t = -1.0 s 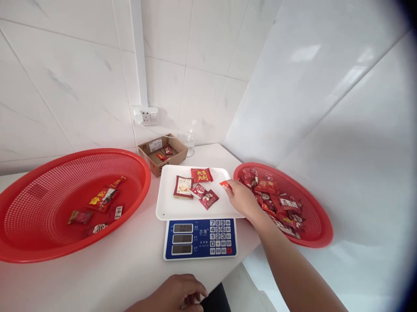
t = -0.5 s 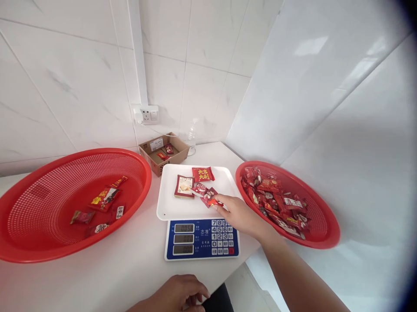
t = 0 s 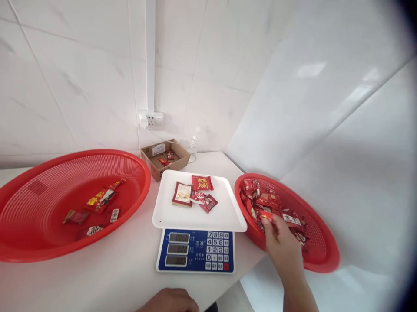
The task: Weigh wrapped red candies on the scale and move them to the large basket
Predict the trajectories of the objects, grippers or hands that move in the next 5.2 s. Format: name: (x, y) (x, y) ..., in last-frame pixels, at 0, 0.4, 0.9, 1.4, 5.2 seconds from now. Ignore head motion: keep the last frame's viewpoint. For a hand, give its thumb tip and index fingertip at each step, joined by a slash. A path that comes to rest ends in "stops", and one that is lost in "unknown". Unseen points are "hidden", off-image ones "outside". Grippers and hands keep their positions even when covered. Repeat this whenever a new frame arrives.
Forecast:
small orange-red candy: (267, 218) (266, 224) (265, 226) (263, 226) (264, 230)
right hand: (264, 218)/(262, 215) (266, 225)/(267, 221) (265, 225)/(265, 224) (262, 227)/(261, 223) (262, 229)/(261, 225)

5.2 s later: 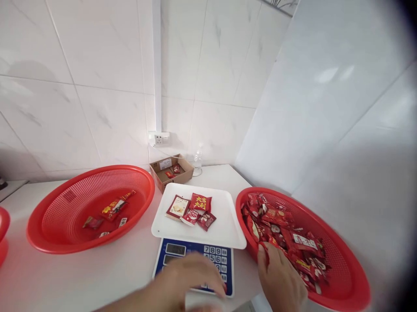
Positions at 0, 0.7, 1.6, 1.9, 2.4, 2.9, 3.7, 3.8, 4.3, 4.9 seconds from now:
small orange-red candy: (265, 250) (264, 250) (265, 249) (265, 250) (262, 229) (259, 237) (258, 235) (259, 236) (251, 236) (258, 238)
left hand: outside/(230, 304) (197, 234)/(201, 223) (214, 229)/(215, 211) (183, 217)/(185, 205) (157, 249)/(162, 241) (159, 266)/(170, 270) (170, 257)/(175, 263) (175, 247)/(182, 243) (195, 244)/(197, 230) (189, 240)/(192, 226)
right hand: (261, 247)/(263, 244) (262, 247)/(264, 246) (261, 248)/(265, 244) (261, 249)/(264, 244) (259, 229)/(258, 228) (254, 235)/(255, 231) (256, 236)/(256, 230) (255, 235)/(256, 229) (249, 236)/(248, 230) (252, 237)/(254, 232)

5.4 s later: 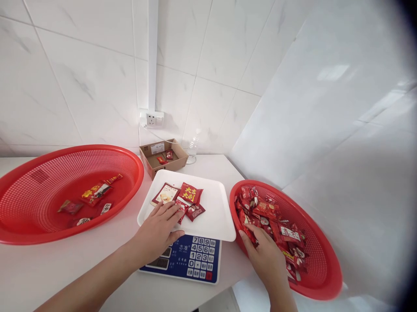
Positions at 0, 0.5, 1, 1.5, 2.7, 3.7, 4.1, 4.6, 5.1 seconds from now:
small orange-red candy: (248, 232) (248, 232) (249, 234) (249, 234) (248, 233) (248, 234) (248, 234) (263, 231) (261, 228)
red packet with yellow characters: (190, 193) (190, 193) (190, 193) (190, 193) (186, 186) stops
small dark red candy packet: (195, 211) (195, 211) (195, 211) (195, 211) (196, 199) stops
large red plastic basket: (68, 192) (68, 192) (68, 192) hidden (46, 184) stops
left hand: (183, 231)/(185, 212) (182, 233)/(184, 212) (132, 214)/(131, 198) unknown
right hand: (243, 231)/(244, 226) (243, 231)/(244, 225) (242, 231)/(244, 226) (243, 231)/(244, 225) (242, 231)/(243, 225) (242, 230)/(244, 226) (243, 231)/(244, 226) (258, 229)/(256, 235) (256, 228)/(255, 221)

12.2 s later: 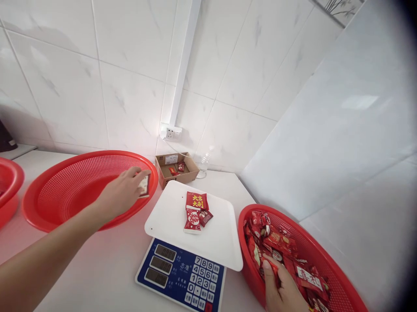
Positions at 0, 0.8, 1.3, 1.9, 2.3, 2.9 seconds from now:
red and white candy packet: (193, 219) (170, 197) (95, 211) stops
red packet with yellow characters: (197, 201) (197, 201) (200, 203) (165, 199) (116, 193) (116, 193)
small dark red candy packet: (205, 217) (205, 217) (205, 217) (205, 217) (208, 216) (120, 190)

